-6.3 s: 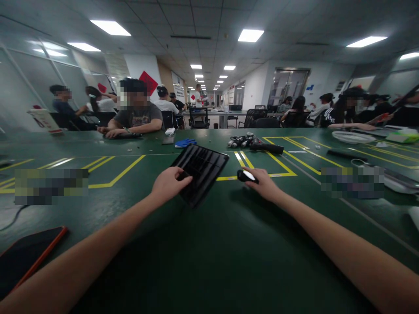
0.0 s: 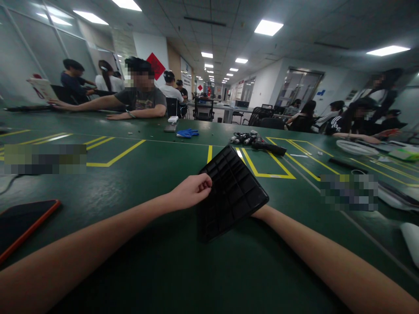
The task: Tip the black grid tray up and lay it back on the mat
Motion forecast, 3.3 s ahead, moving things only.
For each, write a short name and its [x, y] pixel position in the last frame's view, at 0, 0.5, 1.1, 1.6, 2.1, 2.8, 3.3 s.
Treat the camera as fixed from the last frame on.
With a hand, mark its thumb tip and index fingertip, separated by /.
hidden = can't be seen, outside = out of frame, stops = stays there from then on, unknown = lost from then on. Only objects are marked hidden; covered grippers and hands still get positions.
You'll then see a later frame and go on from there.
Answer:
black grid tray: [229, 194] [231, 193] [200, 168] [156, 162] [152, 162] stops
small black plastic stand: hidden hidden [248, 172] [273, 174] [278, 176] [272, 173] [272, 173]
left hand: [210, 191]/[211, 190] [207, 182]/[206, 181] [190, 171]/[183, 168] [152, 153]/[150, 157] [206, 176]/[212, 172] [196, 176]/[201, 176] [165, 148]/[166, 155]

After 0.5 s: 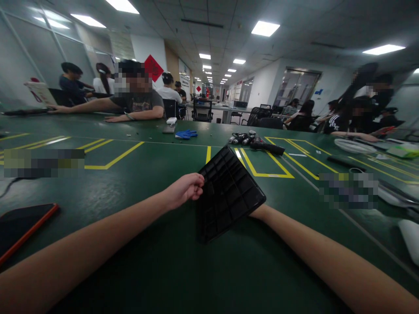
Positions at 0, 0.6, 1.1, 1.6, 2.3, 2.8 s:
black grid tray: [228, 194] [198, 169] [154, 164] [149, 164] stops
small black plastic stand: hidden [246, 172] [271, 174] [276, 175] [270, 173] [271, 173]
left hand: [205, 183]/[205, 182] [188, 172]/[181, 169] [150, 154]/[148, 158] [205, 176]/[211, 173] [195, 177]/[199, 177] [162, 149]/[164, 156]

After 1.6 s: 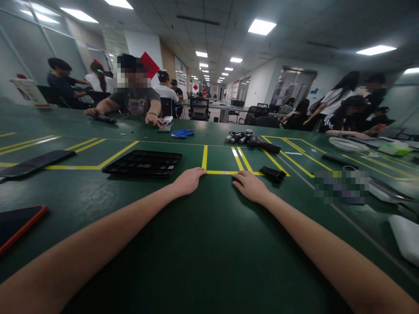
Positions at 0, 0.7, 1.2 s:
left hand: [201, 176]/[207, 173] [191, 177]/[195, 177] [157, 149]/[159, 156]
right hand: [233, 183]/[231, 179] [264, 173]/[269, 169] [265, 174]/[269, 169]

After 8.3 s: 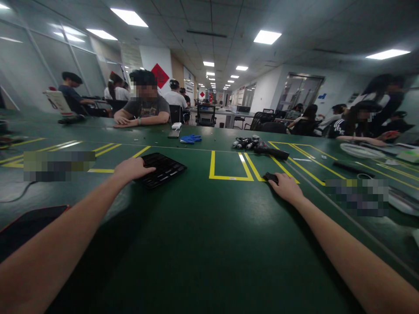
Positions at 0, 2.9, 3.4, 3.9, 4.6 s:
black grid tray: [156, 170] [231, 200] [231, 200] [217, 181] [147, 167]
small black plastic stand: [271, 178] hidden hidden [243, 188] [275, 178]
left hand: [158, 168]/[146, 169] [216, 195]/[213, 197] [211, 184]/[208, 186] [204, 184]/[198, 180] [171, 163]/[174, 162]

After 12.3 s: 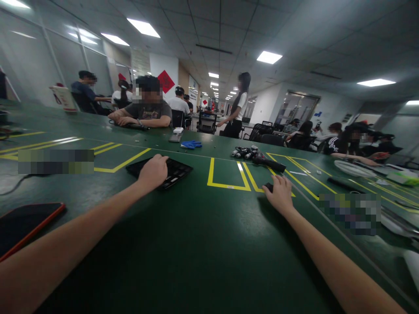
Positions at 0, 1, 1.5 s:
left hand: [168, 164]/[169, 160] [225, 245]/[237, 231] [196, 185]/[200, 187]
right hand: [264, 186]/[271, 176] [269, 191]/[272, 185] [268, 190]/[270, 185]

